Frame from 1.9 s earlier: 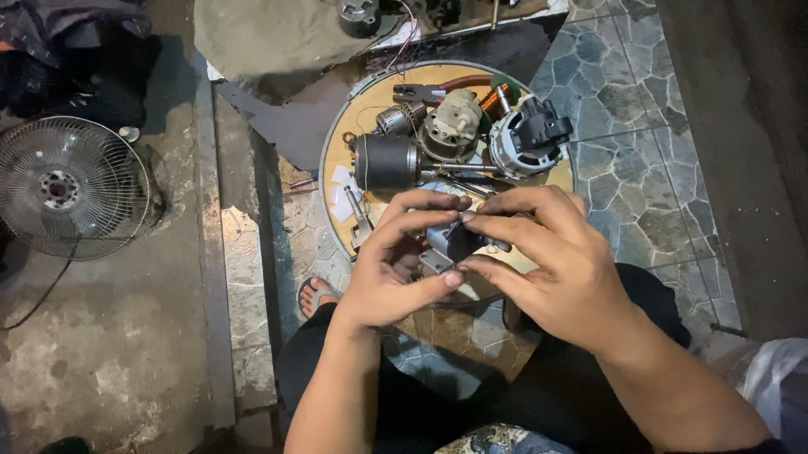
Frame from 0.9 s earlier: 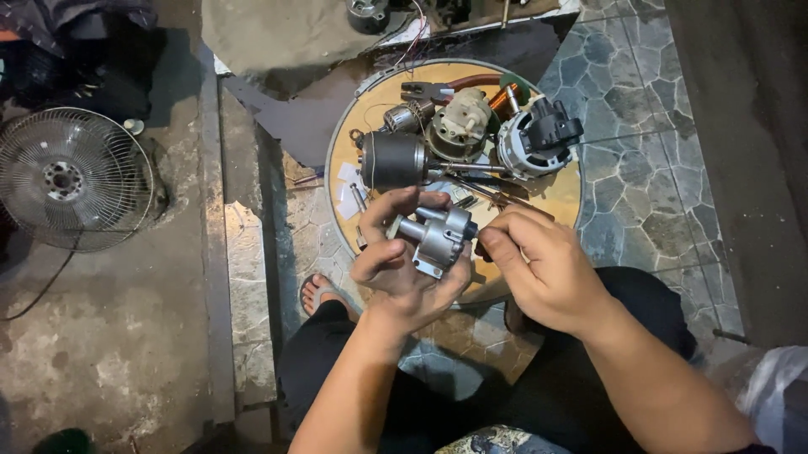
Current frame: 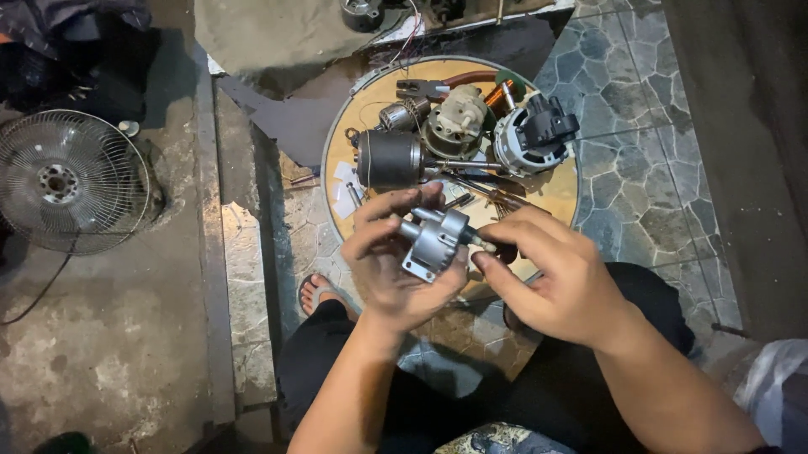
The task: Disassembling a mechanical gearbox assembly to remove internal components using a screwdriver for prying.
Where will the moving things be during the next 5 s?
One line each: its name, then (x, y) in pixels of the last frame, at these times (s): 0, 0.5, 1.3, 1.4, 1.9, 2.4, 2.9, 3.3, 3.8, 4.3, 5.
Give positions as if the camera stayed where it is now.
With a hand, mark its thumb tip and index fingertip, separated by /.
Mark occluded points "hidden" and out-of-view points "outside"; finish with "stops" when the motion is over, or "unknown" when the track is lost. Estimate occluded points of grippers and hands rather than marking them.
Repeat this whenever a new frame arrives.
small silver gearbox with black cover: (438, 242) (440, 241) (441, 245) (441, 245) (443, 248) (441, 246) (392, 212) (400, 209) (392, 206) (390, 198) (416, 208)
left hand: (469, 247)/(396, 225) (466, 240)/(449, 213) (470, 246)/(432, 223) (469, 251)/(430, 225) (469, 251)/(433, 228) (471, 251)/(436, 224) (405, 222)/(383, 196) (415, 221)/(385, 186) (408, 216)/(383, 184) (403, 213)/(368, 179) (425, 224)/(397, 198)
right hand: (483, 255)/(479, 238) (480, 239)/(475, 236) (496, 234)/(480, 256) (487, 241)/(479, 247) (489, 245)/(480, 275) (491, 242)/(480, 266) (536, 229)/(532, 218) (507, 247)/(505, 236) (504, 243)/(504, 234) (514, 234)/(515, 222) (485, 217)/(493, 217)

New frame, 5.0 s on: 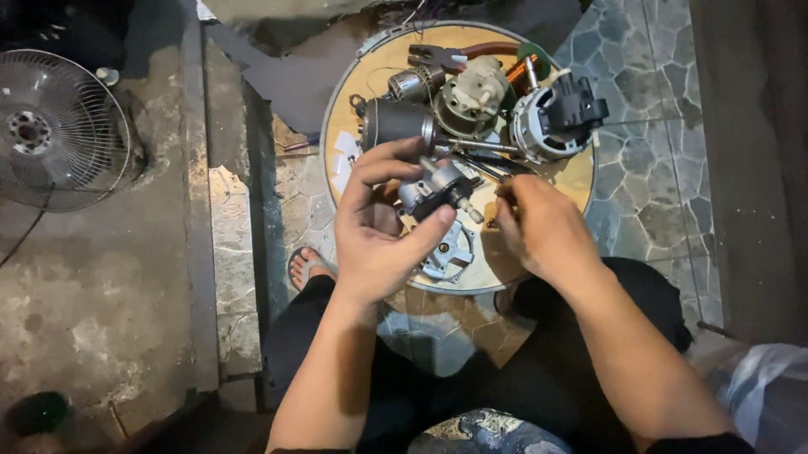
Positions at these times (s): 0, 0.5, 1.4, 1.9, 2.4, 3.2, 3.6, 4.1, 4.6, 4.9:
small silver gearbox with black cover: (437, 192) (447, 195) (471, 203) (470, 200) (468, 202) (472, 199) (469, 199) (446, 188) (419, 177) (430, 187)
small metal screw: hidden (531, 211) (490, 227) (486, 227) (488, 226) (488, 223) (487, 225) hidden hidden hidden
left hand: (445, 210)/(417, 178) (459, 216)/(436, 179) (472, 226)/(475, 218) (469, 223)/(469, 214) (468, 226)/(469, 217) (471, 230)/(470, 215) (464, 221)/(469, 215) (461, 217)/(435, 202) (424, 196)/(382, 179) (429, 208)/(392, 181)
right hand: (499, 203)/(506, 204) (536, 226)/(543, 211) (496, 231)/(503, 227) (489, 241)/(504, 219) (490, 241)/(502, 209) (496, 233)/(500, 220) (492, 236)/(499, 217) (564, 185)/(569, 175) (533, 224)/(513, 207) (511, 202)/(509, 199)

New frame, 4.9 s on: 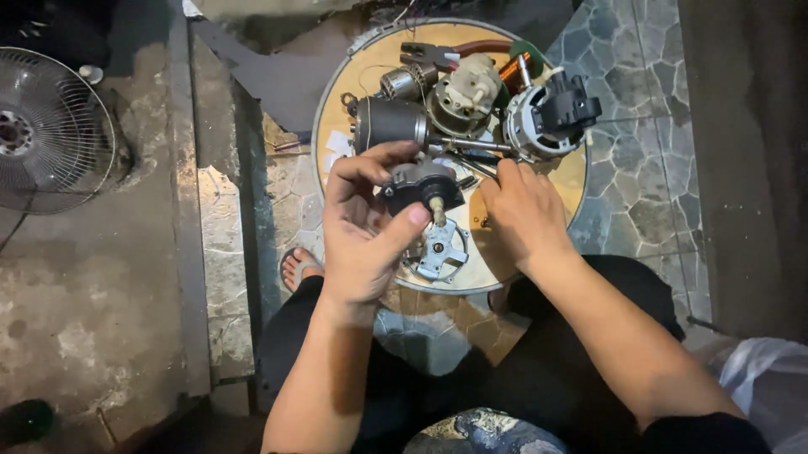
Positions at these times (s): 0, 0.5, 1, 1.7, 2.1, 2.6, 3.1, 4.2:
small silver gearbox with black cover: (422, 188) (433, 189) (453, 193) (455, 206) (460, 207) stops
small metal screw: hidden (505, 199) (493, 202) (496, 219) (493, 216) stops
left hand: (421, 209)/(383, 182) (434, 211)/(396, 191) (450, 220)/(437, 164) (456, 228)/(452, 189) (462, 232)/(455, 195) (466, 219)/(461, 210) (465, 217)/(460, 206) (463, 217)/(456, 205)
right hand: (503, 201)/(501, 199) (511, 218)/(519, 189) (493, 220)/(502, 191) (498, 228)/(512, 214) (494, 225)/(509, 214) (510, 207)/(501, 214) (507, 212)/(497, 207) (507, 217)/(502, 205)

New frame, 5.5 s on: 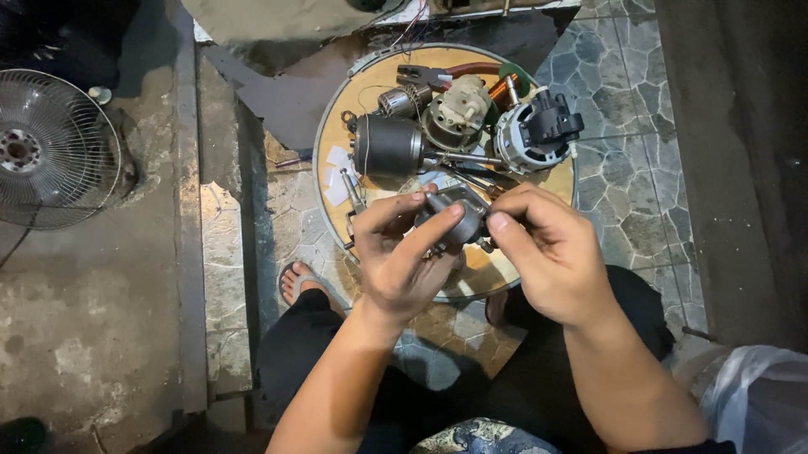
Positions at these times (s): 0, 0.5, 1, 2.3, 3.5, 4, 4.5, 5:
small silver gearbox with black cover: (456, 217) (453, 214) (449, 211) (457, 215) (430, 208) (361, 182) (345, 190) (386, 196)
screwdriver with brown wooden handle: (486, 185) (486, 185) (486, 185) (486, 185) (486, 185) (486, 185) (486, 201) (517, 204)
left hand: (457, 224)/(453, 211) (454, 220)/(447, 207) (452, 222)/(442, 205) (466, 223)/(453, 206) (441, 215)/(425, 194) (383, 193)/(343, 143) (362, 204)/(353, 165) (406, 206)/(392, 170)
right hand: (499, 215)/(488, 224) (496, 212)/(482, 218) (496, 215)/(487, 207) (494, 213)/(489, 213) (537, 190)/(516, 187) (517, 221)/(527, 198) (514, 220)/(519, 198) (560, 216)/(548, 193)

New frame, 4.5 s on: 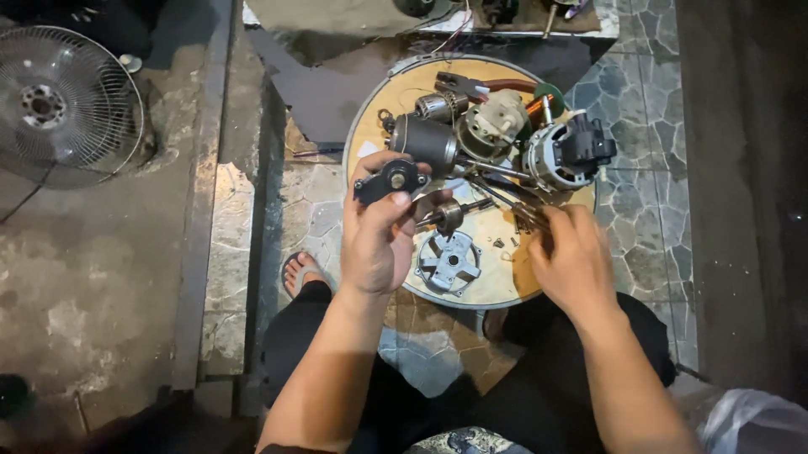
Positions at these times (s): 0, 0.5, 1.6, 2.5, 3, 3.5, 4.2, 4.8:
small silver gearbox with black cover: (393, 182) (433, 192) (445, 178) (438, 174) (439, 174) (445, 177) (446, 178) (452, 179)
screwdriver with brown wooden handle: (523, 211) (563, 215) (534, 248) (536, 245) (534, 251) (535, 257) stops
left hand: (409, 197)/(402, 159) (452, 204)/(442, 168) (453, 200)/(436, 182) (450, 198)/(435, 182) (444, 199)/(438, 190) (449, 201)/(443, 194) (450, 203)/(445, 196) (453, 206)/(451, 199)
right hand: (538, 235)/(545, 214) (589, 236)/(580, 212) (552, 275)/(570, 251) (548, 270)/(574, 250) (553, 275)/(554, 255) (546, 281)/(555, 261) (527, 297)/(566, 255) (530, 282)/(567, 266)

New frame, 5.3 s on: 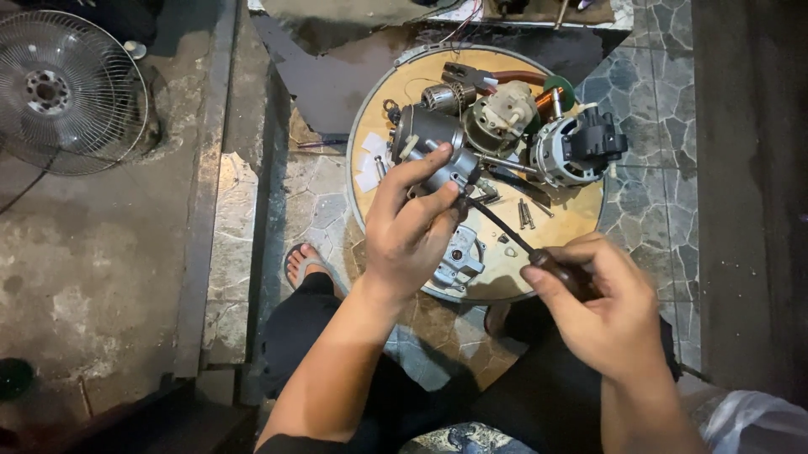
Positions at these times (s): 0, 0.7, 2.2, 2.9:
small silver gearbox with black cover: (452, 169) (457, 171) (465, 182) (484, 204)
screwdriver with brown wooden handle: (533, 253) (530, 255) (576, 233) (553, 196)
left hand: (440, 191)/(451, 186) (452, 191)/(457, 187) (478, 202)/(448, 158) (501, 224)/(494, 161)
right hand: (530, 279)/(546, 266) (519, 286)/(559, 251) (550, 266)/(563, 228) (512, 216)/(536, 190)

